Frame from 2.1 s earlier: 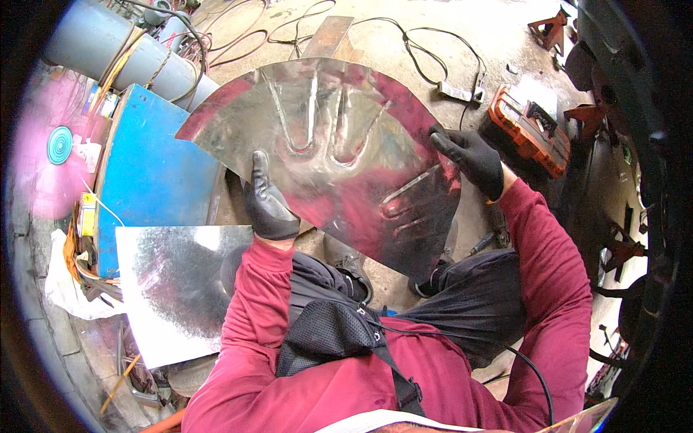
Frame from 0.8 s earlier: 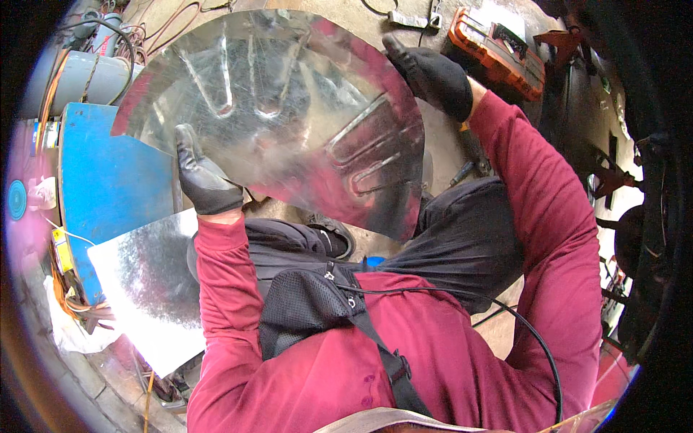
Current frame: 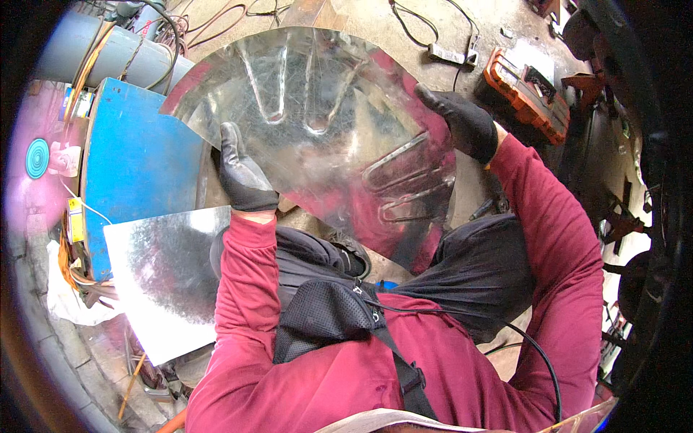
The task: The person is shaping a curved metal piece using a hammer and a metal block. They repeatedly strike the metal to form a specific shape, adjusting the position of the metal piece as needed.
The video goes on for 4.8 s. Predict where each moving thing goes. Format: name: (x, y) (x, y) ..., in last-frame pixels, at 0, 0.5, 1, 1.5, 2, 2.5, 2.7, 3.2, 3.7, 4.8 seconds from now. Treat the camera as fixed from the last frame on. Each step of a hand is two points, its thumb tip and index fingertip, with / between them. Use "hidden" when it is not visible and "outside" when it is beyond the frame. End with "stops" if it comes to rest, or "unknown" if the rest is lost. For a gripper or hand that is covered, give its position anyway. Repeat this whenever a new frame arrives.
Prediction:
semicircular embossed metal sheet: (325, 135) (317, 116) (316, 114) (313, 109) (315, 106) (321, 109) stops
left hand: (221, 131)/(228, 117) (218, 117)/(223, 102) (218, 120)/(230, 104) (214, 122)/(224, 118) (214, 119)/(228, 118) (216, 118)/(232, 120) (220, 118)/(234, 115) (226, 119)/(235, 115) (228, 120)/(238, 116) (228, 118)/(240, 119)
right hand: (423, 111)/(407, 89) (408, 81)/(410, 105) (406, 72)/(407, 95) (407, 64)/(417, 90) (408, 62)/(419, 86) (414, 63)/(428, 89) (416, 61)/(433, 91) (415, 60)/(424, 93) (416, 61)/(422, 87) (416, 62)/(421, 82)

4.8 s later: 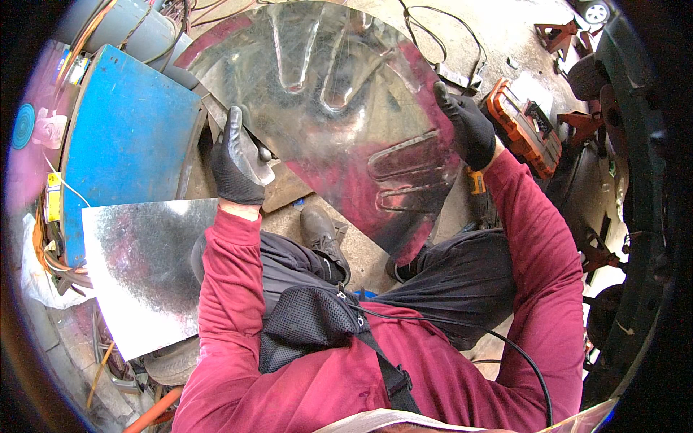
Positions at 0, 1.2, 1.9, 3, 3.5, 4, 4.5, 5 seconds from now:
semicircular embossed metal sheet: (334, 119) (333, 119) (331, 120) (314, 113) (326, 150) (329, 168) (331, 158) (334, 161)
flat steel bar chisel: (236, 128) (236, 129) (235, 130) (227, 147) (283, 174) (287, 179) (294, 166) (272, 162)
left hand: (234, 111)/(245, 113) (233, 112)/(243, 112) (232, 113)/(243, 112) (257, 144)/(254, 145) (299, 176)/(296, 181) (300, 183)/(296, 184) (306, 177)/(294, 183) (278, 170)/(272, 176)
right hand: (437, 88)/(433, 106) (437, 89)/(427, 105) (439, 89)/(440, 112) (399, 87)/(406, 115) (377, 150)/(375, 157) (374, 170)/(379, 154) (375, 169)/(379, 150) (422, 163)/(436, 147)

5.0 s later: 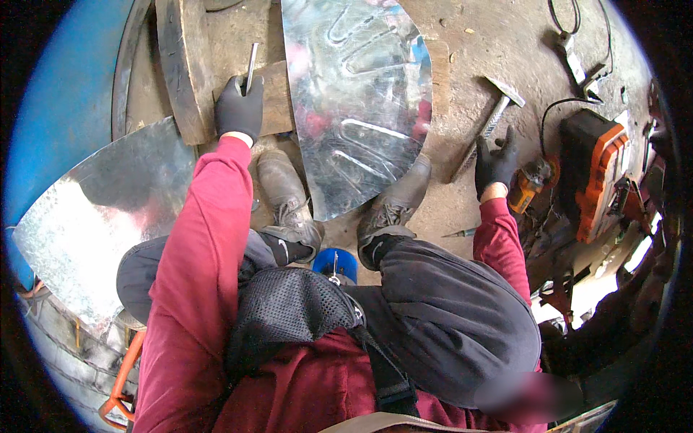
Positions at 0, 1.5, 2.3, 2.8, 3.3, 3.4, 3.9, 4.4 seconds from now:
semicircular embossed metal sheet: (357, 97) (357, 97) (357, 97) (357, 97) (372, 110) (396, 109) (414, 99) (398, 90)
green-handled scriber: (463, 233) (463, 233) (476, 203) (485, 178) (478, 130) (475, 120) (478, 123) (458, 127)
steel try square: hidden hidden hidden hidden (318, 170) (318, 170) (334, 185) (327, 152)
left hand: (261, 77)/(251, 83) (63, 182)/(70, 156) (148, 233)/(157, 221) (206, 149)/(209, 136) (283, 175)/(284, 159) (295, 173)/(300, 153) (323, 171)/(327, 164) (299, 160)/(297, 147)
right hand: (480, 138)/(508, 128) (434, 247)/(444, 239) (478, 228)/(483, 222) (466, 178)/(466, 169) (430, 118)/(429, 122) (454, 120)/(455, 126) (457, 126)/(463, 132) (439, 139)/(443, 136)

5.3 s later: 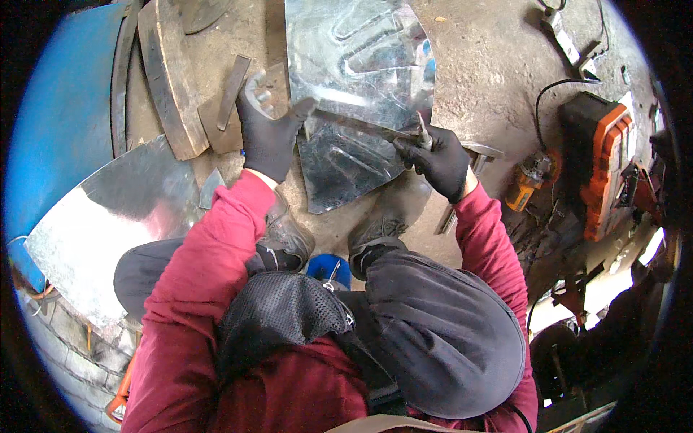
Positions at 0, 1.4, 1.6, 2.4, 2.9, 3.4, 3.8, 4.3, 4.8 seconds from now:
green-handled scriber: (423, 133) (444, 75) stops
steel try square: (352, 122) (376, 80) (378, 80) (375, 77) (376, 77) (379, 78) (377, 79) stops
left hand: (310, 98)/(274, 79) (332, 104)/(342, 84) (333, 103)/(346, 83) (334, 103)/(352, 83) (334, 102)/(353, 82) (334, 107)/(353, 84) (335, 107)/(356, 84) (332, 107)/(356, 84) (357, 114)/(360, 90)
right hand: (399, 144)/(396, 143) (426, 78)/(437, 74) (427, 81)/(431, 79) (427, 77)/(434, 83) stops

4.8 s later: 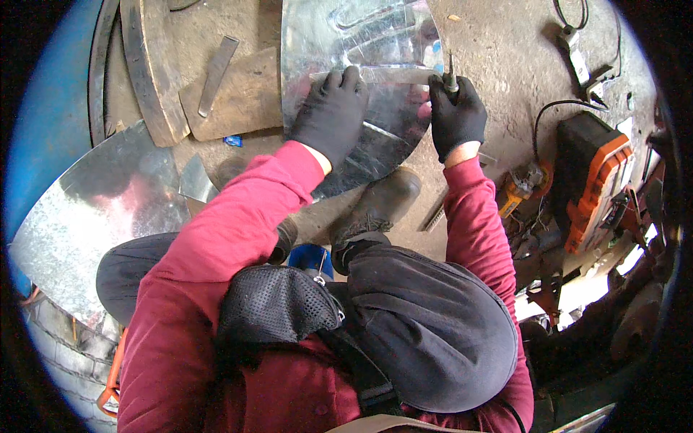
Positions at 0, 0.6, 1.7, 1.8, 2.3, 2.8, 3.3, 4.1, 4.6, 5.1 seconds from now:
green-handled scriber: (450, 78) (450, 78) (490, 58) (452, 66) (380, 64) (369, 64) (427, 69) (450, 74) (427, 69) (424, 69)
steel try square: (374, 76) (368, 76) (370, 75) (367, 73) (353, 73) (351, 73) (363, 73) stops
left hand: (351, 109)/(356, 83) (369, 115)/(392, 80) (371, 109)/(392, 75) (372, 108)/(393, 75) (374, 106)/(387, 80) (376, 101)/(386, 81) (373, 106)/(392, 74) stops
right hand: (433, 80)/(439, 89) (433, 82)/(439, 86) (477, 71)/(487, 55) (460, 76)/(462, 59) (398, 65)/(396, 62) (396, 61)/(394, 63) (449, 74)/(447, 66) (478, 85)/(474, 80) (450, 78)/(444, 71) (446, 81)/(435, 70)

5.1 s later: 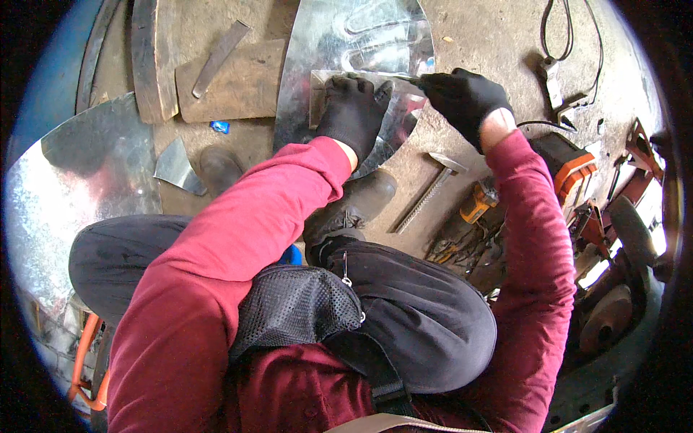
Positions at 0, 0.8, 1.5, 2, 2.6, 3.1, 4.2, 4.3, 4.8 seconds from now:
green-handled scriber: (415, 80) (397, 77) (382, 75) (394, 74) (423, 82) (477, 89) (392, 214) stops
steel try square: (357, 76) (354, 75) (350, 76) (355, 75) (360, 76) (360, 79) (262, 104) (229, 93) (237, 121)
metal-handled hammer: (427, 191) (427, 191) (427, 191) (427, 191) (427, 191) (427, 191) (432, 196) (434, 189) (441, 187)
left hand: (364, 108)/(383, 81) (363, 108)/(379, 82) (362, 108)/(375, 87) (361, 112)/(378, 86) (363, 107)/(380, 83) (354, 111)/(377, 86) (244, 124)/(242, 105) (215, 125)/(213, 107) (211, 102)/(194, 86)
right hand: (433, 93)/(424, 82) (416, 90)/(404, 78) (402, 90)/(394, 75) (410, 85)/(407, 81) (443, 92)/(439, 88) (481, 108)/(485, 86) (418, 203)/(432, 202) (420, 194)/(438, 195) (428, 193)/(436, 190)

